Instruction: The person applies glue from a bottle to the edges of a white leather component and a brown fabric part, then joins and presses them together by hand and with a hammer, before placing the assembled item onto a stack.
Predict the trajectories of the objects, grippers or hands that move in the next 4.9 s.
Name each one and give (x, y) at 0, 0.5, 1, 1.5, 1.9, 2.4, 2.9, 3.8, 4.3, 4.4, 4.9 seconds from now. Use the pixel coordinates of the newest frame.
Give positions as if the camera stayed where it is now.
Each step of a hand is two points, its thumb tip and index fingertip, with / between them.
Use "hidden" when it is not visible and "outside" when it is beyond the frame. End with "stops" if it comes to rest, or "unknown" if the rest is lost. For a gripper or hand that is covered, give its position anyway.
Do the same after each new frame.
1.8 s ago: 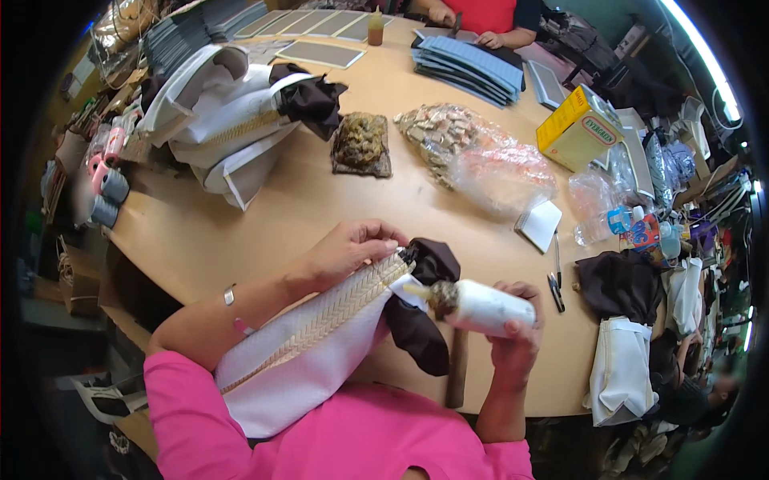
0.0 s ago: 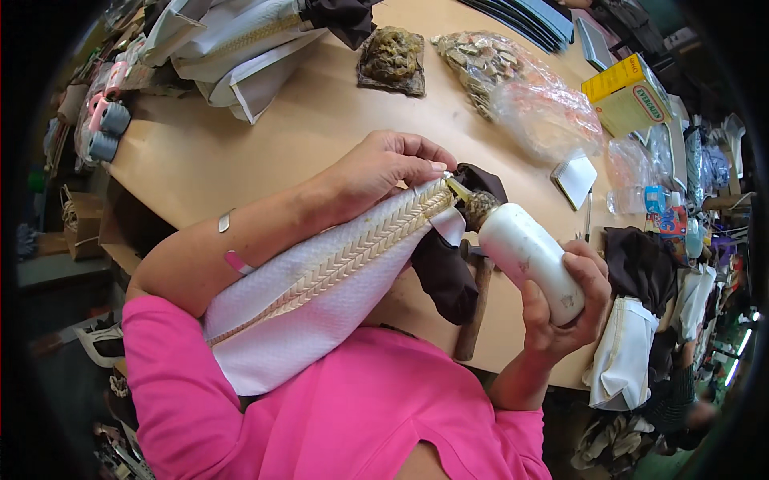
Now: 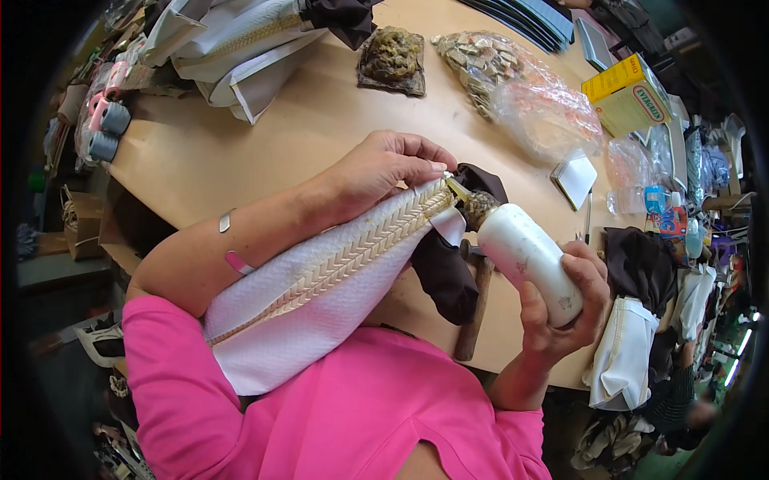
white glue bottle: (526, 259) (482, 289) (489, 291) (483, 290) (481, 291) (520, 271) (514, 276) (557, 276) (543, 268) (542, 266) (545, 273)
white leather bag with braided trim and brown lining: (330, 278) (328, 280) (331, 279) (330, 275) (329, 276) (333, 269) (334, 267) (332, 275) (318, 219) (328, 210) (364, 153)
left hand: (441, 169)/(452, 167) (446, 169)/(455, 168) (446, 167)/(455, 166) (446, 169)/(455, 166) (445, 167)/(454, 164) (441, 169)/(449, 163) (442, 170)/(449, 164) (305, 294)/(309, 261) (290, 276)/(291, 233) (304, 251)/(307, 204) (288, 191)/(297, 150)
right hand: (525, 285)/(570, 263) (480, 323)/(532, 287) (478, 321)/(526, 296) (477, 321)/(527, 295) (471, 323)/(520, 298) (515, 298)/(558, 277) (501, 302)/(547, 283) (564, 287)/(569, 283) (537, 279)/(555, 274) (536, 280)/(554, 274) (591, 263)/(637, 246)

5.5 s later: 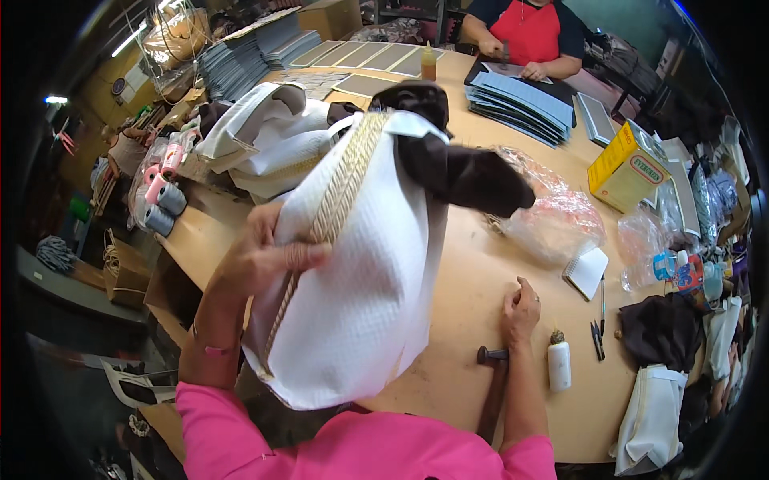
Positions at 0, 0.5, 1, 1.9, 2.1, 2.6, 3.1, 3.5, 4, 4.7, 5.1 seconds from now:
white leather bag with braided trim and brown lining: (358, 250) (365, 228) (355, 199) (268, 72) (259, 65) (291, 122) (293, 136) stops
white leather bag with braided trim and brown lining: (651, 406) (651, 406) (651, 406) (651, 406) (651, 406) (651, 406) (651, 406) (651, 406) (651, 406) (697, 406) (450, 292)
left hand: (324, 260)/(332, 222) (336, 224)/(340, 207) (320, 152)/(318, 134) (204, 56)/(209, 55) (199, 55)/(209, 49) (233, 128)/(235, 122) (242, 165)/(242, 161) (246, 201)/(232, 194) (377, 304)/(380, 281) (408, 320)/(412, 298) (312, 292)/(345, 280)
right hand: (512, 297)/(519, 281) (507, 278)/(525, 243) (487, 300)/(487, 296) (488, 303)/(487, 299) (490, 304)/(490, 300) (490, 303)/(490, 299) (486, 303)/(486, 299) (489, 306)/(490, 301) (639, 377)/(655, 361) unknown

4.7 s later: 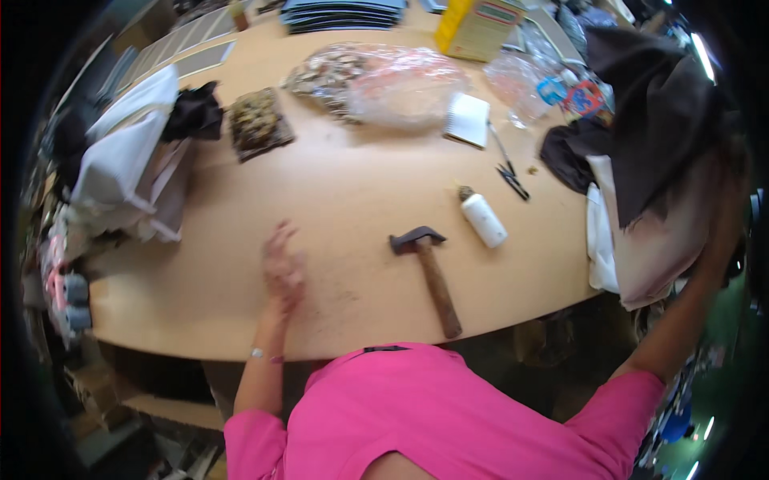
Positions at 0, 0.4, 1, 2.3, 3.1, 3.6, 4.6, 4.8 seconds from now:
white leather bag with braided trim and brown lining: (661, 210) (278, 194) (261, 295) (238, 314) (237, 314) (227, 311) (207, 321) (219, 376)
left hand: (300, 251)/(291, 228) (199, 278)/(222, 248) (302, 284)/(300, 259) (307, 322)/(300, 309) (304, 316)/(295, 312) (278, 288)/(271, 286) (258, 305)/(251, 286) (239, 328)/(240, 295)
right hand: (726, 153)/(734, 139) (433, 162)/(407, 152) (403, 214)/(366, 176) (327, 279)/(305, 270) (307, 278)/(294, 271) (288, 260)/(288, 262) (282, 318)/(257, 270) (277, 336)/(250, 272)

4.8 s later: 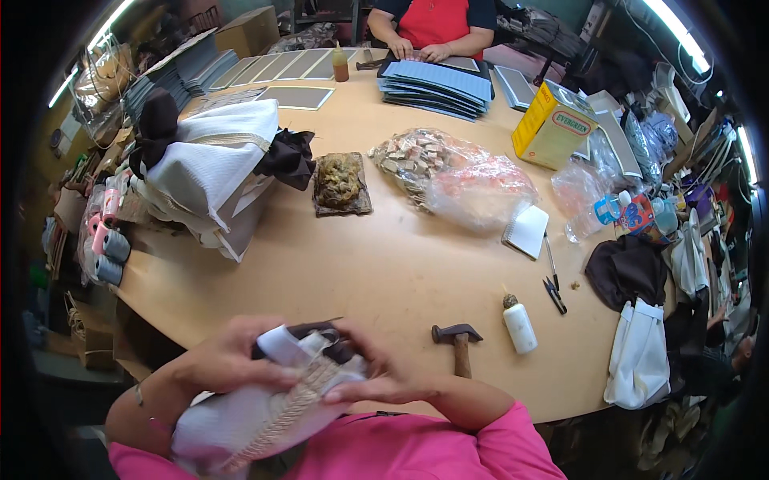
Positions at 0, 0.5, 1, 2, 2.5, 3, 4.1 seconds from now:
white glue bottle: (519, 326) (519, 326) (519, 326) (524, 329) (486, 299) (478, 289) (452, 323)
white leather bag with braided trim and brown lining: (264, 406) (307, 379) (298, 383) (317, 373) (310, 384) stops
left hand: (295, 374)/(302, 347) (351, 335)/(363, 297) (359, 348)/(364, 305) (364, 324)/(365, 319) (364, 344)/(379, 317) (359, 333)/(364, 320) (361, 309)/(361, 324)
right hand: (328, 391)/(315, 330) (373, 354)/(385, 318) (361, 347)/(375, 315) (519, 341)/(537, 320) (500, 322)/(492, 289) (496, 301)/(495, 270) (454, 342)/(463, 298)

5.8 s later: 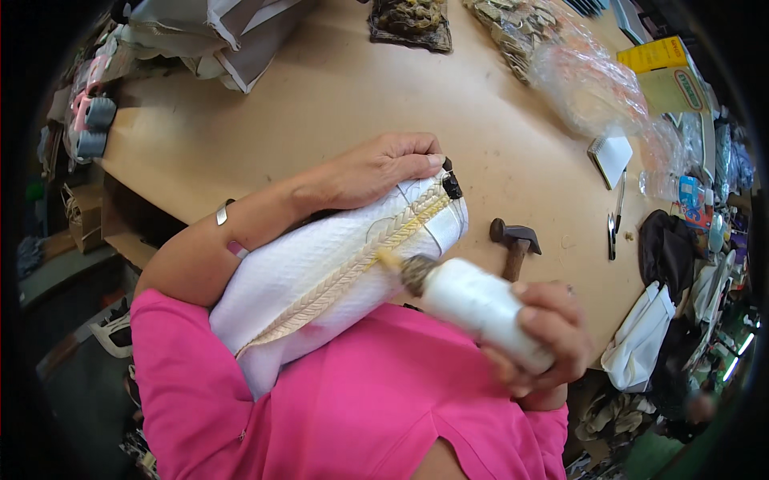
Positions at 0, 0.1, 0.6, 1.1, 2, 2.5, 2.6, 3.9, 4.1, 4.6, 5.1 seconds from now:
white glue bottle: (483, 312) (517, 286) (511, 287) (482, 311) (522, 275) (563, 202) (559, 208) (566, 211) stops
white leather bag with braided trim and brown lining: (330, 276) (332, 274) (331, 274) (333, 275) (330, 273) (325, 277) (324, 292) (403, 184) (404, 190) (440, 185) (439, 167)
left hand: (445, 163)/(432, 182) (446, 165)/(433, 183) (446, 164)/(434, 183) (451, 166)/(435, 185) (445, 162)/(432, 183) (417, 160)/(403, 182) (400, 164)/(393, 191) (361, 223)/(334, 209) (336, 208)/(318, 194) (381, 183)/(379, 116) (289, 80)/(262, 61)
right hand: (484, 345)/(524, 317) (515, 318)/(562, 288) (516, 307)/(566, 276) (483, 342)/(532, 310) (519, 309)/(566, 275) (565, 221)/(579, 208) (559, 225)/(574, 210) (431, 242)/(427, 215) (424, 159)/(405, 131) (467, 163)/(453, 110) (393, 55)/outside

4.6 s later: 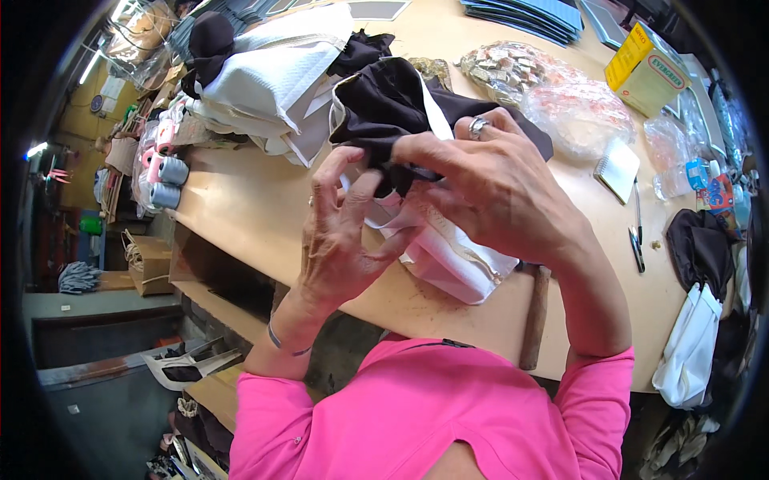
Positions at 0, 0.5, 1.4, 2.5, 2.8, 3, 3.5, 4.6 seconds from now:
white glue bottle: (573, 229) (573, 229) (573, 229) (573, 229) (566, 226) (567, 229) (587, 218) (561, 219)
white leather bag with braided trim and brown lining: (430, 210) (422, 196) (369, 261) (392, 256) (387, 249) (389, 248) (383, 257) (383, 255)
left hand: (401, 218)/(389, 175) (338, 158)/(322, 148) (427, 157)/(424, 135) (443, 195)/(467, 180) (435, 194)/(456, 169) (440, 193)/(461, 171) (437, 165)/(460, 163) (439, 162)/(462, 158)
right hand: (440, 192)/(419, 162) (379, 142)/(359, 112) (497, 205)/(468, 150) (492, 158)/(482, 146) (575, 230)/(583, 202) (565, 250)/(584, 220) (589, 260)/(617, 194) (572, 255)/(575, 199)

